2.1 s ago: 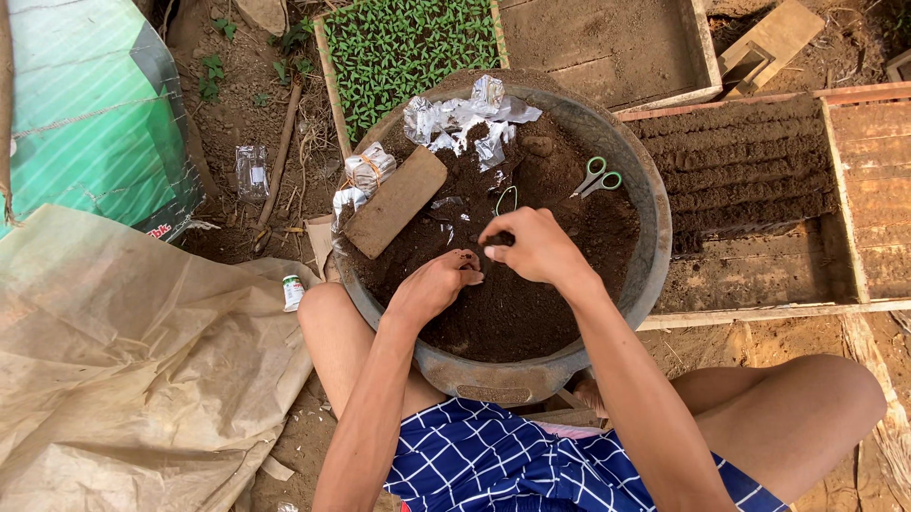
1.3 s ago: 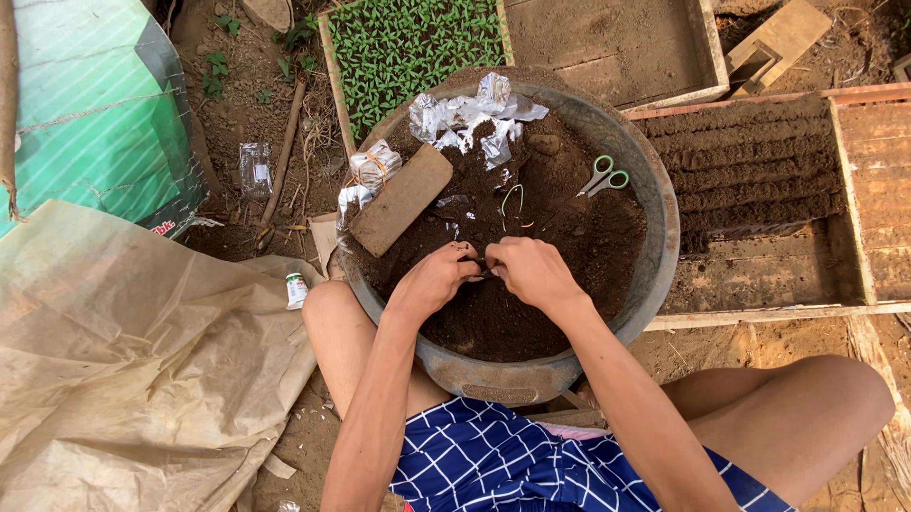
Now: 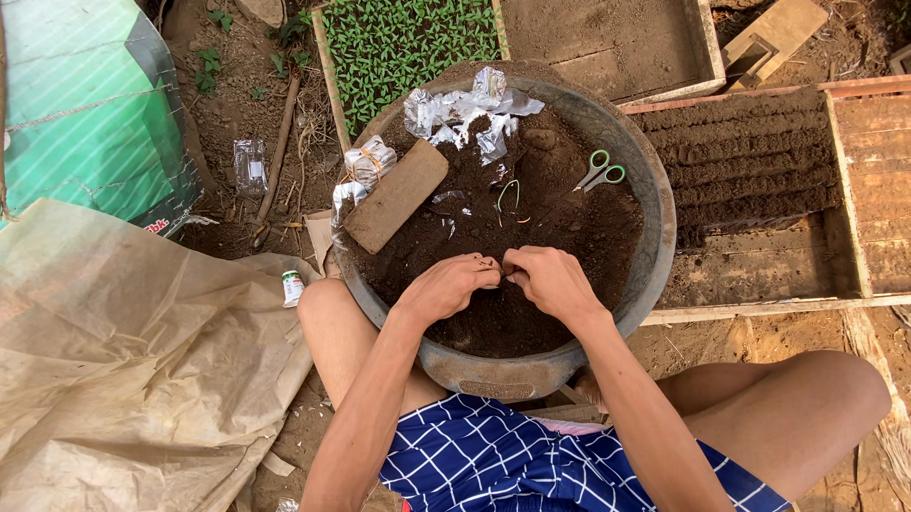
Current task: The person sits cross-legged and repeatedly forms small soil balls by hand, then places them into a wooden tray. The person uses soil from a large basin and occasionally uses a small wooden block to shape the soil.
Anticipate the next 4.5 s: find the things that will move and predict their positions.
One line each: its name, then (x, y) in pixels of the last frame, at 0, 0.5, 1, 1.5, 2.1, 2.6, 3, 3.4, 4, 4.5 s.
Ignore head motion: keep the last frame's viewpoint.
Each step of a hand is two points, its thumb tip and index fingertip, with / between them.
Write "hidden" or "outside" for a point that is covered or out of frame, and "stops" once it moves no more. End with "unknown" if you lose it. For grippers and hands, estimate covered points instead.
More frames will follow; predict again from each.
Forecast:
small clear plastic seedling bag: (500, 276) (501, 274) (492, 274) (482, 265) (485, 271) (478, 272) (476, 260) (470, 251) (475, 262) (469, 246)
left hand: (479, 278)/(491, 290) (474, 276)/(488, 288) (476, 278)/(487, 287) (472, 280)/(486, 284) (472, 270)/(479, 285) (468, 265)/(478, 266) (491, 275)/(494, 249) (487, 259)/(486, 238) (487, 278)/(492, 252) (490, 261)/(486, 238)
right hand: (516, 274)/(513, 276) (519, 274)/(515, 270) (525, 285)/(515, 273) (502, 253)/(488, 248) (504, 267)/(496, 254) (490, 284)/(483, 278) (499, 266)/(501, 266) (511, 263)/(507, 258) (493, 262)/(484, 249) (485, 308)/(495, 284)

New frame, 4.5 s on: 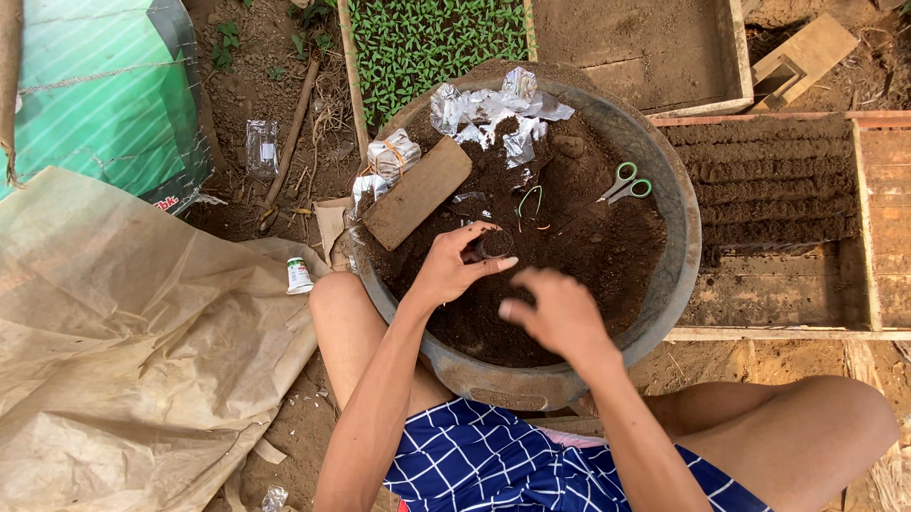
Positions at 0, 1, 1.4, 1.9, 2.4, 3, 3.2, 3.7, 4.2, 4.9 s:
small clear plastic seedling bag: (491, 246) (488, 261) (495, 264) (488, 244) (489, 259) (484, 257) (486, 246) (487, 255) (488, 262) (733, 205)
left hand: (512, 264)/(509, 240) (511, 278)/(503, 261) (517, 283)/(521, 260) (506, 259)/(506, 241) (509, 273)/(510, 251) (507, 270)/(507, 245) (503, 256)/(503, 236) (507, 265)/(510, 248) (504, 278)/(512, 253) (499, 263)/(492, 236)
right hand: (501, 311)/(512, 286) (500, 276)/(500, 259) (516, 270)/(510, 259) (516, 345)/(516, 322) (509, 258)/(487, 241) (503, 265)/(505, 252) (519, 278)/(524, 266) (508, 263)/(496, 245) (501, 275)/(500, 261) (713, 208)/(732, 208)

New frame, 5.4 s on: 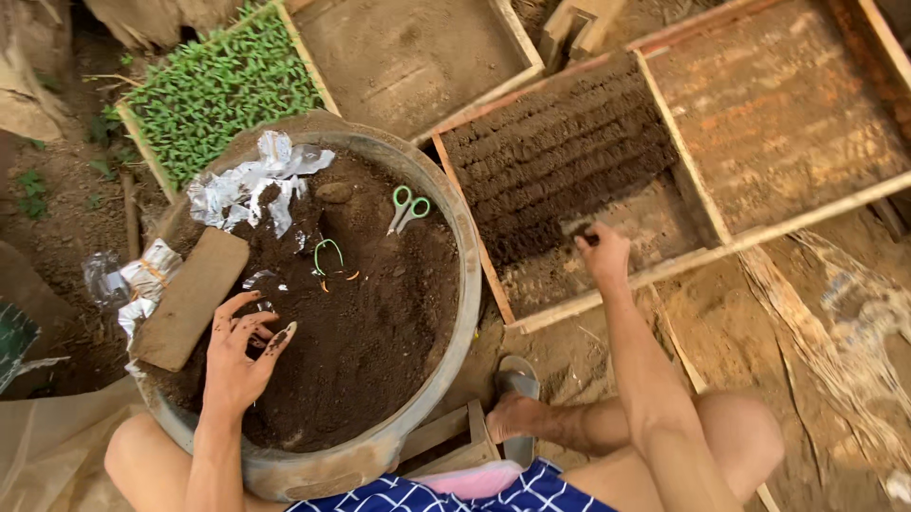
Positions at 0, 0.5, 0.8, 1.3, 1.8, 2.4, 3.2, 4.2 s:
small clear plastic seedling bag: (584, 232) (564, 228) (564, 231) hidden hidden hidden hidden hidden
small clear plastic seedling bag: hidden hidden hidden hidden (290, 214) (304, 328) (278, 311) (293, 365)
left hand: (290, 328)/(276, 317) (294, 329)/(278, 322) (297, 333)/(283, 322) (305, 333)/(294, 322) (293, 331)/(284, 319) (306, 316)/(306, 318) (257, 297)/(269, 323) (282, 362)/(273, 376)
right hand: (577, 242)/(584, 238) (564, 243)/(563, 223) (565, 247)/(561, 226) (362, 230)/(369, 227) (296, 217)/(301, 217) (303, 303)/(318, 311) (292, 314)/(293, 312) (304, 331)/(314, 338)

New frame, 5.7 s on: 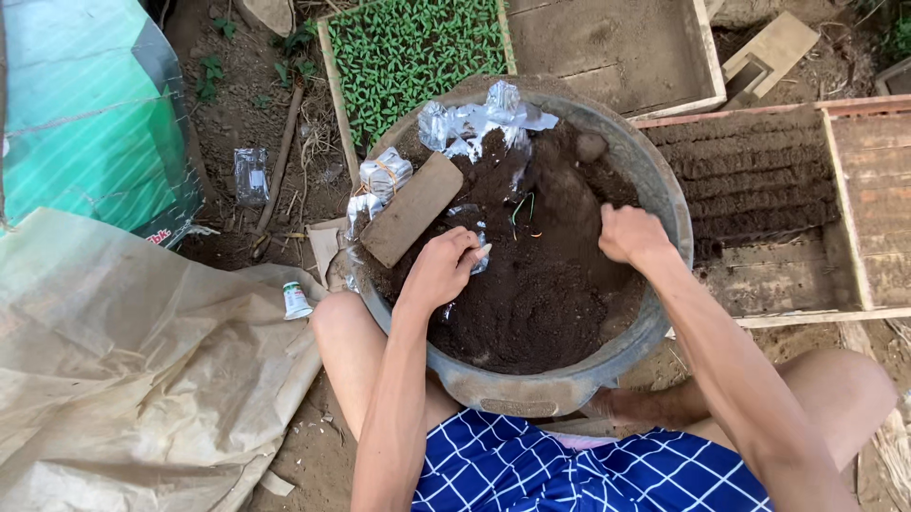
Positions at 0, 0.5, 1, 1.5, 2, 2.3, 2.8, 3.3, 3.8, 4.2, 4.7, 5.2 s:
small clear plastic seedling bag: (478, 256) (481, 257) (480, 257) (479, 257) (479, 254) (480, 253) (484, 254) (483, 255) (466, 231) (471, 236) (458, 222) (461, 225)
green-handled scissors: (614, 191) (614, 191) (614, 191) (590, 199) (589, 151) (589, 121) stops
dark wooden block: hidden (544, 233) (570, 217) (570, 239) (570, 239) (570, 239) (563, 213) (562, 186) (558, 195) (557, 214) (521, 241) (596, 224)
crumpled shiny plastic scrap: hidden hidden hidden hidden hidden hidden hidden hidden hidden hidden (506, 279) (493, 308)
left hand: (484, 250)/(474, 259) (486, 250)/(477, 259) (486, 252)/(474, 261) (486, 253)/(475, 260) (482, 249)/(473, 259) (485, 246)/(475, 259) (489, 247)/(478, 260) (490, 249)/(479, 261) (464, 224)/(460, 240) (471, 227)/(463, 244) (455, 215)/(450, 231) (464, 221)/(456, 236)
right hand: (601, 235)/(614, 216) (605, 227)/(628, 202) (576, 220)/(582, 220) (595, 224)/(605, 217) (576, 104)/(597, 68) (570, 136)/(587, 127) (571, 241)/(587, 218) (581, 213)/(576, 200) (589, 217)/(582, 203) (582, 228)/(575, 207) (549, 270)/(538, 238) (492, 300)/(492, 280)

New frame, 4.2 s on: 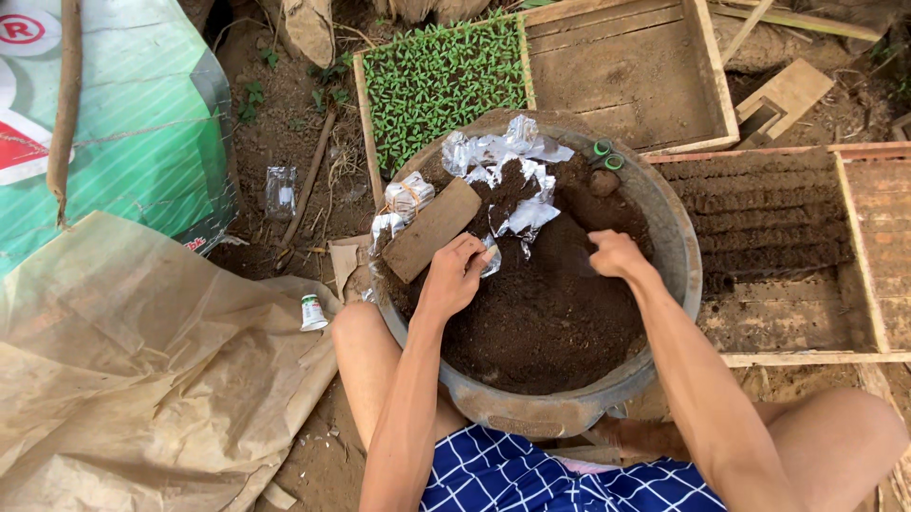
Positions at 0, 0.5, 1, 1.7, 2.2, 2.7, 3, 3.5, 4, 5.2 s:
small clear plastic seedling bag: (490, 257) (478, 243) (481, 246) (511, 273) (516, 271) (530, 291) (521, 290) (518, 299) (519, 292) (509, 307)
dark wooden block: (572, 242) (538, 264) (606, 248) stops
crumpled shiny plastic scrap: hidden (520, 301) (507, 327) (535, 244) stops
left hand: (490, 249)/(481, 265) (476, 237)/(470, 251) (484, 242)/(475, 257) (510, 276)/(509, 280) (506, 275)/(499, 285) (510, 290)/(524, 304) (503, 289)/(520, 300) (514, 303)/(507, 310) (505, 294)/(503, 309) (501, 298)/(510, 302)
right hand: (597, 256)/(591, 236) (563, 294)/(553, 263) (507, 319)/(507, 300) (520, 269)/(522, 273) (526, 290)/(527, 304) (548, 208)/(553, 240) (547, 221)/(546, 251) (526, 297)/(529, 297) (548, 295)/(546, 304) (519, 312)/(516, 309)

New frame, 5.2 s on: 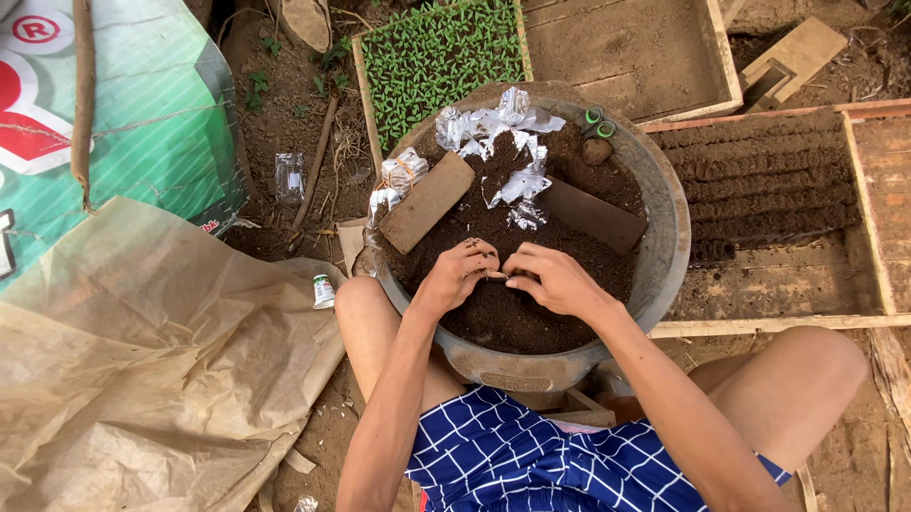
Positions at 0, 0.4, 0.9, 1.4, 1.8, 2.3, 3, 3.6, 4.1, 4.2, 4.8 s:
small clear plastic seedling bag: (500, 274) (500, 264) (499, 276) (479, 270) (485, 282) (489, 280) (471, 282) (496, 273) (494, 272) (496, 272) (489, 264)
left hand: (493, 266)/(501, 270) (483, 271)/(488, 270) (487, 282)/(486, 288) (477, 278)/(481, 278) (476, 279)/(479, 287) (477, 282)/(485, 281) (476, 289)/(481, 291) (514, 287)/(514, 255) (514, 282)/(511, 261) (510, 282)/(512, 262) (514, 274)/(506, 249)
right hand: (508, 278)/(506, 275) (527, 248)/(523, 245) (545, 207)/(548, 239) (493, 218)/(485, 250) (494, 285)/(493, 282) (511, 287)/(520, 272) (482, 263)/(485, 261) (521, 272)/(521, 274) (506, 283)/(495, 258) (503, 290)/(496, 274) (536, 312)/(521, 297)

